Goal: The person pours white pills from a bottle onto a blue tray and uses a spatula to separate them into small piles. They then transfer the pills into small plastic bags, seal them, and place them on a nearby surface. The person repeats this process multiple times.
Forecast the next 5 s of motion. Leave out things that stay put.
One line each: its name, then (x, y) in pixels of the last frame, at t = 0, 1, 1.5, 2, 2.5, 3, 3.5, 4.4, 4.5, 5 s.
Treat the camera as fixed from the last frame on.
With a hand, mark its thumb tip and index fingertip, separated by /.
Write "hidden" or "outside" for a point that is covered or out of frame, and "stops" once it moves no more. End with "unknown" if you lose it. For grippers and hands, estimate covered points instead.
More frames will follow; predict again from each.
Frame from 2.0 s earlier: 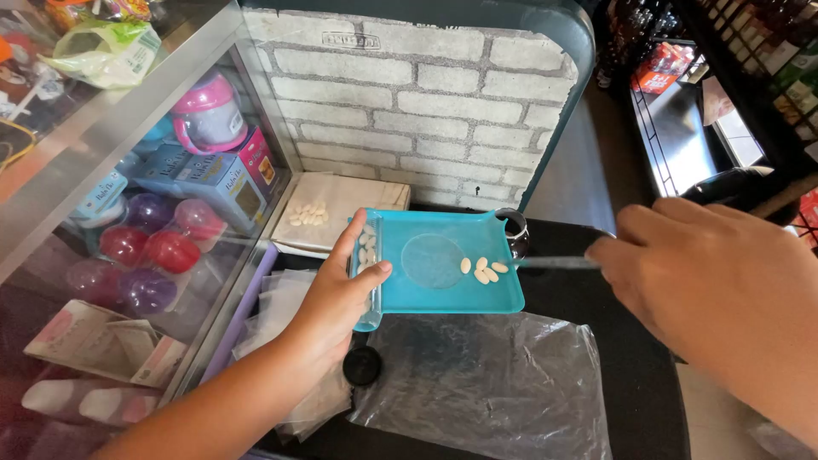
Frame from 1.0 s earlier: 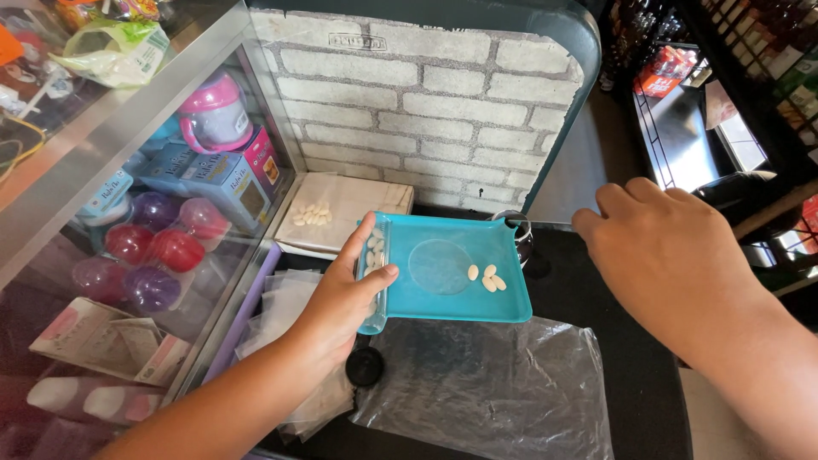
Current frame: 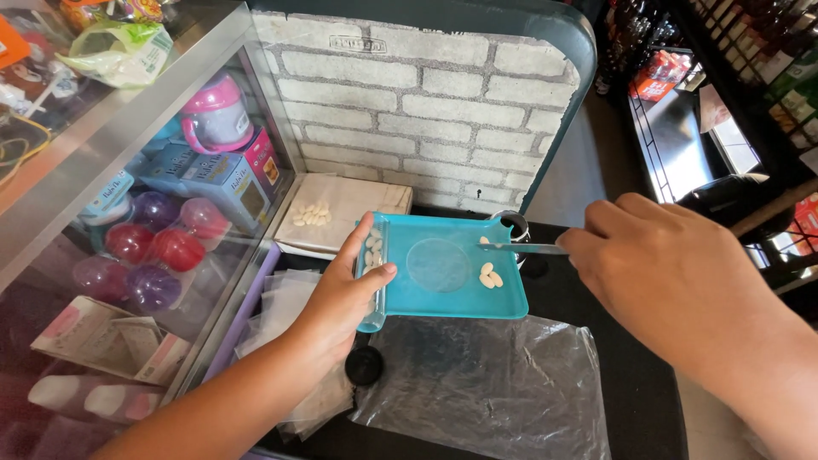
metal spatula with teal handle: (552, 249) (572, 241) (575, 255) (568, 249) (562, 232) (572, 236) (576, 266) (564, 240) (563, 236) (576, 278)
white oval pill: (487, 268) (487, 270) (491, 255) (495, 243) (505, 225) hidden hidden hidden hidden hidden
white oval pill: (496, 279) (496, 282) (502, 274) (502, 273) (504, 276) (502, 272) (500, 264) (502, 230) (507, 228) hidden
right hand: (589, 265)/(588, 254) (603, 252)/(605, 239) (609, 264)/(600, 249) (601, 261)/(597, 248) (611, 243)/(592, 231) (604, 250)/(606, 239) (615, 287)/(612, 268) (603, 250)/(604, 243) (608, 248)/(603, 239) (618, 290)/(603, 271)

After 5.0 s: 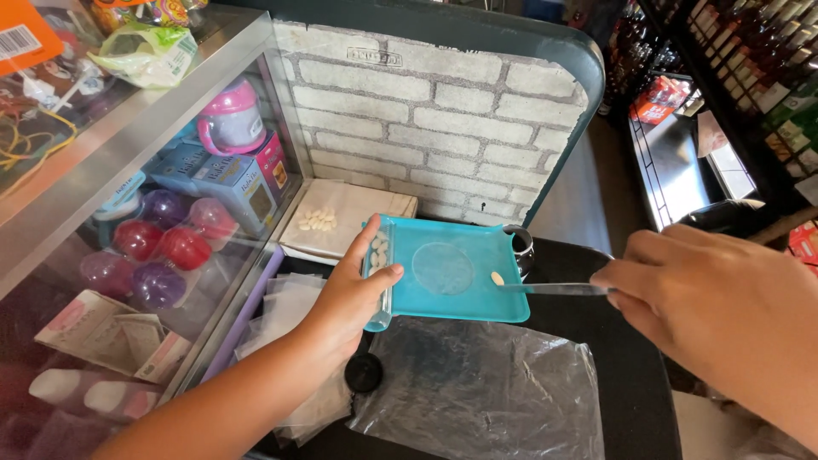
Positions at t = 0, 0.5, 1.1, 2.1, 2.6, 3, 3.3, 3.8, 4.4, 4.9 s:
blue pill counting tray: (447, 270) (450, 271) (450, 278) (491, 394) (482, 391) stops
metal spatula with teal handle: (582, 289) (574, 251) (582, 240) (566, 396) (552, 387) (579, 403) (570, 404) (569, 423) (568, 416) (568, 416)
batch of white pills: (378, 253) (379, 252) (380, 260) (433, 368) (428, 357) (423, 378) (419, 393) stops
white oval pill: (497, 279) (504, 241) hidden hidden hidden hidden hidden hidden hidden hidden
left hand: (401, 270)/(380, 218) (403, 270)/(381, 218) (404, 278)/(381, 223) (450, 395)/(424, 340) (437, 391)/(414, 345) (463, 411)/(449, 359) outside/(577, 433) outside/(577, 443) (418, 406)/(421, 393) (352, 407)/(337, 367)
right hand: (622, 302)/(608, 283) (600, 264)/(601, 254) (610, 257)/(615, 244) (573, 432)/(573, 420) (557, 421)/(557, 416) (583, 430)/(591, 425) (581, 438)/(588, 426) (585, 445)/(590, 436) (433, 416)/(430, 384) (370, 410)/(357, 359)

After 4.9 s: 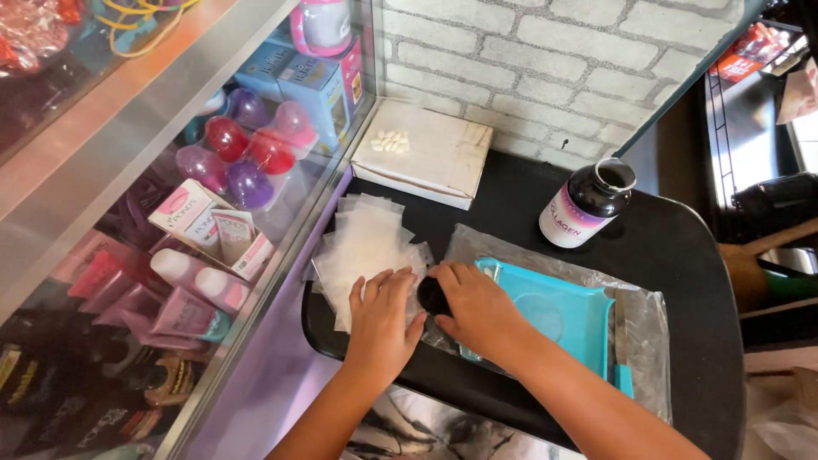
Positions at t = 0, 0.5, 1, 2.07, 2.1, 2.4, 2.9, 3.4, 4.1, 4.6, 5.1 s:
black bottle cap: (433, 295) (441, 285) (631, 181) (605, 185) (605, 182) (600, 188) (601, 186) (596, 181) (621, 173) stops
left hand: (421, 317)/(414, 278) (427, 314)/(420, 270) (599, 246)/(586, 162) (615, 227)/(598, 163) (616, 227)/(600, 161) (617, 229)/(597, 162) (616, 230)/(599, 162) (616, 236)/(568, 148) (348, 269)/(342, 263) (337, 288)/(333, 272) (348, 284)/(329, 253)
right hand: (440, 322)/(433, 274) (444, 311)/(431, 266) (635, 205)/(668, 190) (606, 168)/(637, 157) (608, 167)/(629, 147) (606, 182)/(634, 170) (603, 183)/(635, 149) (599, 185)/(608, 123) (397, 258)/(396, 250) (369, 280)/(365, 262) (399, 235)/(394, 228)

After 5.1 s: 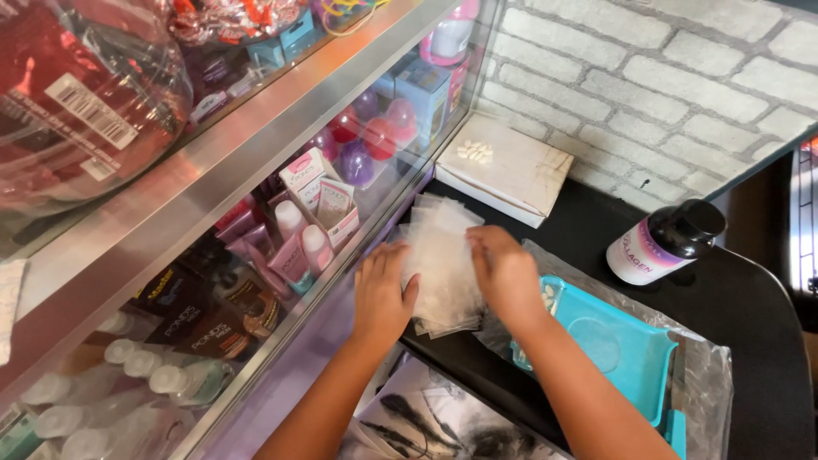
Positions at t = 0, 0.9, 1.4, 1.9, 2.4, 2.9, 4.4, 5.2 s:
small clear zip bag: (441, 266) (527, 345) (549, 360) (570, 347) (565, 342) (454, 264) (621, 313) (546, 342)
small clear zip bag: (447, 262) (629, 283) (660, 282) (635, 294) (681, 286) (492, 276) (507, 298) (507, 298)
left hand: (417, 279)/(406, 248) (557, 305)/(557, 268) (572, 321)/(574, 291) (582, 338)/(571, 264) (559, 325)/(583, 274) (461, 257)/(463, 235) (607, 304)/(605, 305) (593, 293)/(589, 291)
right hand: (475, 242)/(472, 235) (659, 297)/(661, 285) (701, 283)/(703, 278) (667, 292)/(661, 288) (722, 301)/(719, 298) (506, 259)/(508, 245) (654, 319)/(684, 303) (571, 318)/(598, 297)

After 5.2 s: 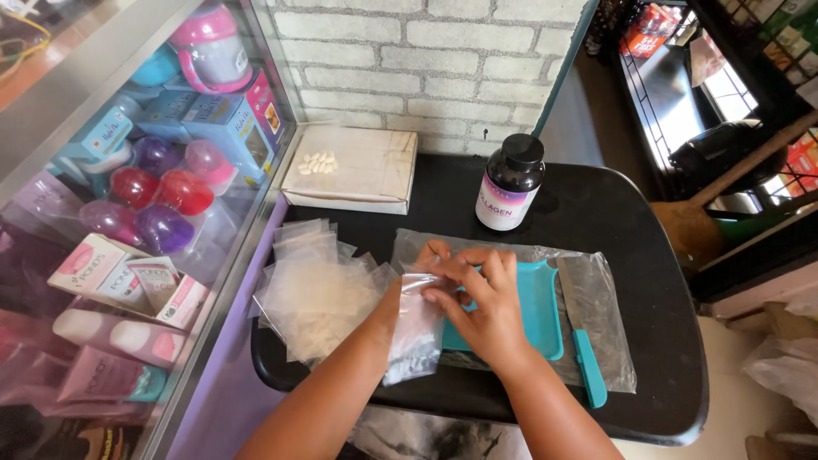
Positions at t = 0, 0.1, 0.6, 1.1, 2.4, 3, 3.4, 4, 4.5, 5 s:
blue pill counting tray: (501, 308) (501, 308) (501, 308) (501, 308) (501, 308) (495, 309) (501, 283) (518, 275) (508, 274) (512, 267)
small clear zip bag: (415, 327) (413, 326) (435, 314) (435, 322) (447, 365) (448, 385) (432, 394) (429, 381) (428, 386) (428, 396)
batch of white pills: (405, 320) (405, 320) (405, 320) (405, 320) (405, 320) (430, 299) (438, 279) (446, 268) (424, 315) (420, 422)
left hand: (444, 260)/(445, 258) (447, 267)/(445, 260) (440, 277)/(446, 264) (433, 261)/(425, 269) (424, 309)/(468, 324) (424, 324)/(467, 338) (405, 342)/(448, 356) (397, 340)/(443, 343) (398, 335)/(444, 335) (398, 345)/(444, 345)
right hand: (427, 295)/(436, 266) (428, 294)/(436, 272) (457, 279)/(468, 262) (441, 290)/(445, 278) (473, 338)/(476, 329) (491, 267)/(494, 263) (507, 243)/(504, 241) (531, 227)/(529, 226) (538, 222)/(529, 219) (540, 212)/(531, 204)

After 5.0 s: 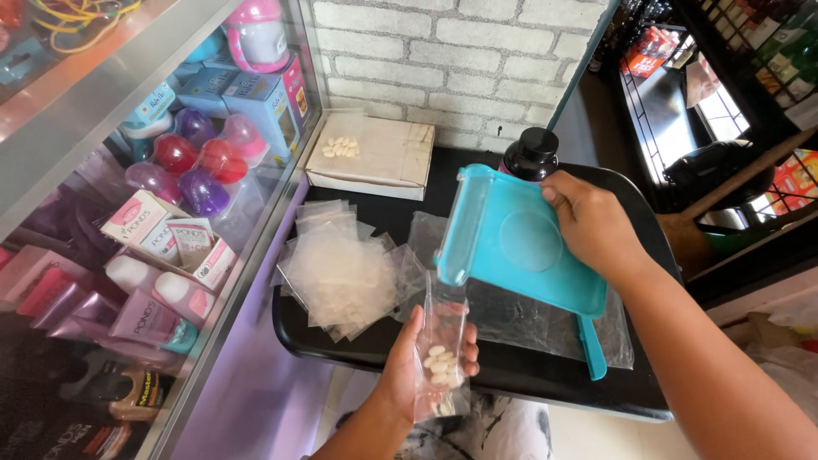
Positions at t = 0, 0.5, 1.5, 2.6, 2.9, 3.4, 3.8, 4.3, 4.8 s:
blue pill counting tray: (525, 243) (502, 279) (496, 296) stops
small clear zip bag: (442, 355) (465, 343) (499, 246) (491, 246) (479, 236) (416, 178) (339, 145) (341, 135) (341, 129)
batch of white pills: (441, 365) (461, 353) (496, 267) (488, 262) (476, 250) (414, 188) (338, 155) (346, 151) (344, 148)
left hand: (416, 308)/(459, 311) (465, 313)/(494, 295) (503, 237)/(503, 230) (462, 201)/(482, 219) (466, 207)/(474, 215) (392, 186)/(383, 164) (321, 160)/(319, 146) (328, 160)/(324, 149) (330, 156)/(326, 142)
right hand: (554, 194)/(546, 186) (514, 240)/(512, 237) (515, 240)/(514, 237) (518, 242)/(506, 227) (505, 258)/(497, 245) (441, 204)/(433, 195) (359, 174)/(350, 164) (359, 137)/(373, 123) (348, 138)/(343, 123)

